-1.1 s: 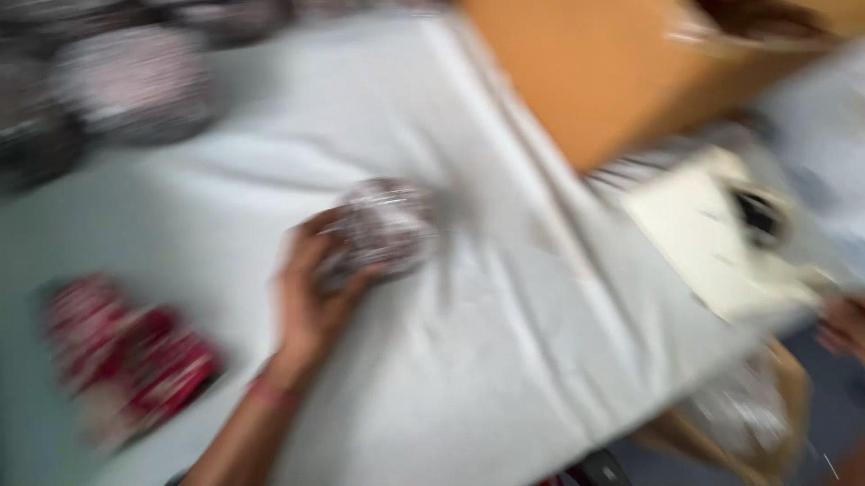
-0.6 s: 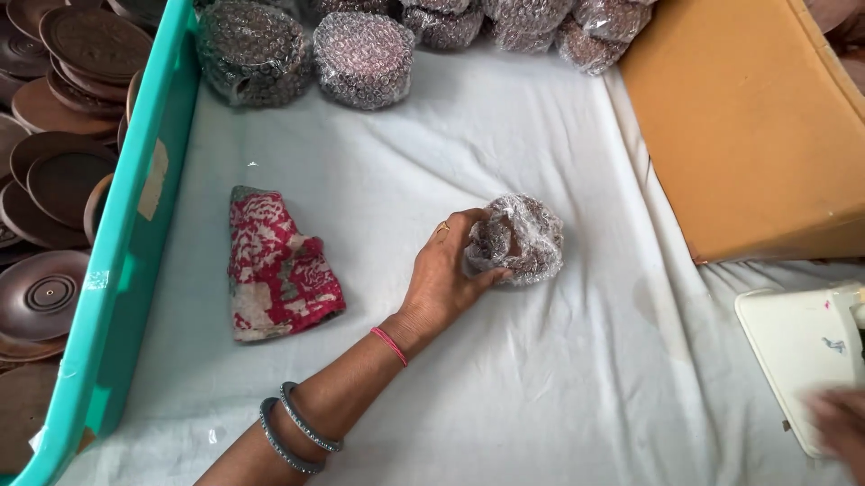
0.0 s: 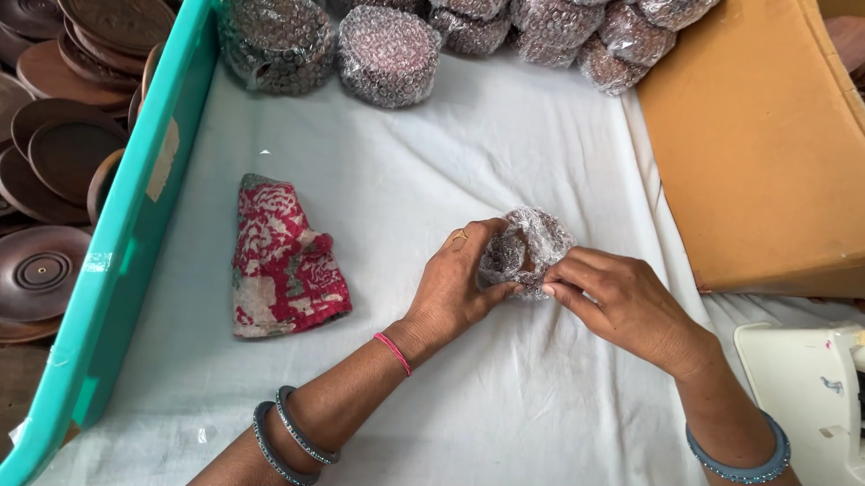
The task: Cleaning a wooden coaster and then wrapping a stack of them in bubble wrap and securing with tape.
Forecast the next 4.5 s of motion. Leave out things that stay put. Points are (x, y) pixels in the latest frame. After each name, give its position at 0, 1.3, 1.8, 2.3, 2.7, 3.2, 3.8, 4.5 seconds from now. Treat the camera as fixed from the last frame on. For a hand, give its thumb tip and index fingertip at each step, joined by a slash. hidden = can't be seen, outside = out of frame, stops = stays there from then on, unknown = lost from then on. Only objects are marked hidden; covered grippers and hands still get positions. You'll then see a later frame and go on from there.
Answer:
left hand: (517, 291)/(504, 227) (519, 289)/(513, 256) (517, 289)/(512, 257) (519, 289)/(507, 231) (517, 290)/(502, 233) (519, 290)/(513, 239) (519, 293)/(521, 259) (520, 294)/(518, 255)
right hand: (547, 294)/(556, 285) (537, 258)/(539, 245) (531, 259)/(531, 252) (524, 252)/(526, 248) (519, 243)/(516, 238) (535, 250)/(533, 248) (534, 259)/(536, 248) (535, 270)/(535, 250)

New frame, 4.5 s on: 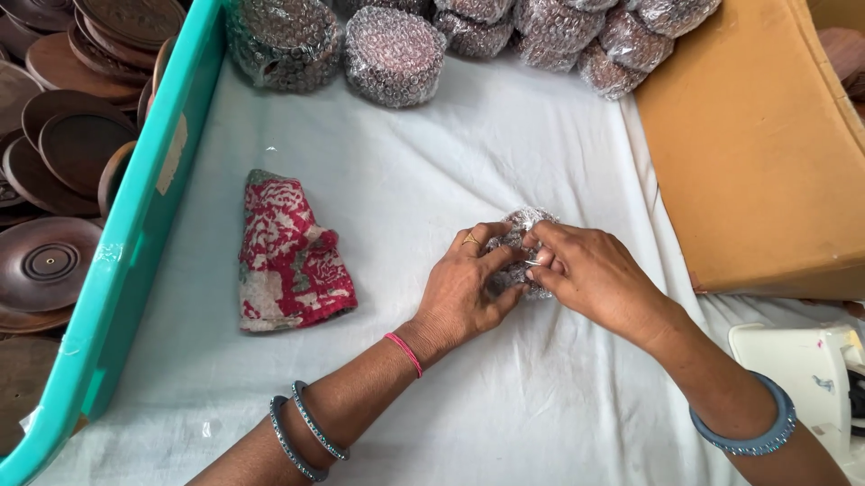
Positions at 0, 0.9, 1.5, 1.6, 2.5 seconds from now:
left hand: (520, 293)/(518, 254) (524, 275)/(515, 254) (528, 275)/(514, 258) (529, 276)/(514, 259) (526, 273)/(517, 234)
right hand: (535, 269)/(534, 249) (539, 256)/(537, 240) (559, 263)/(557, 247) (547, 266)/(546, 256) (543, 271)/(566, 270)

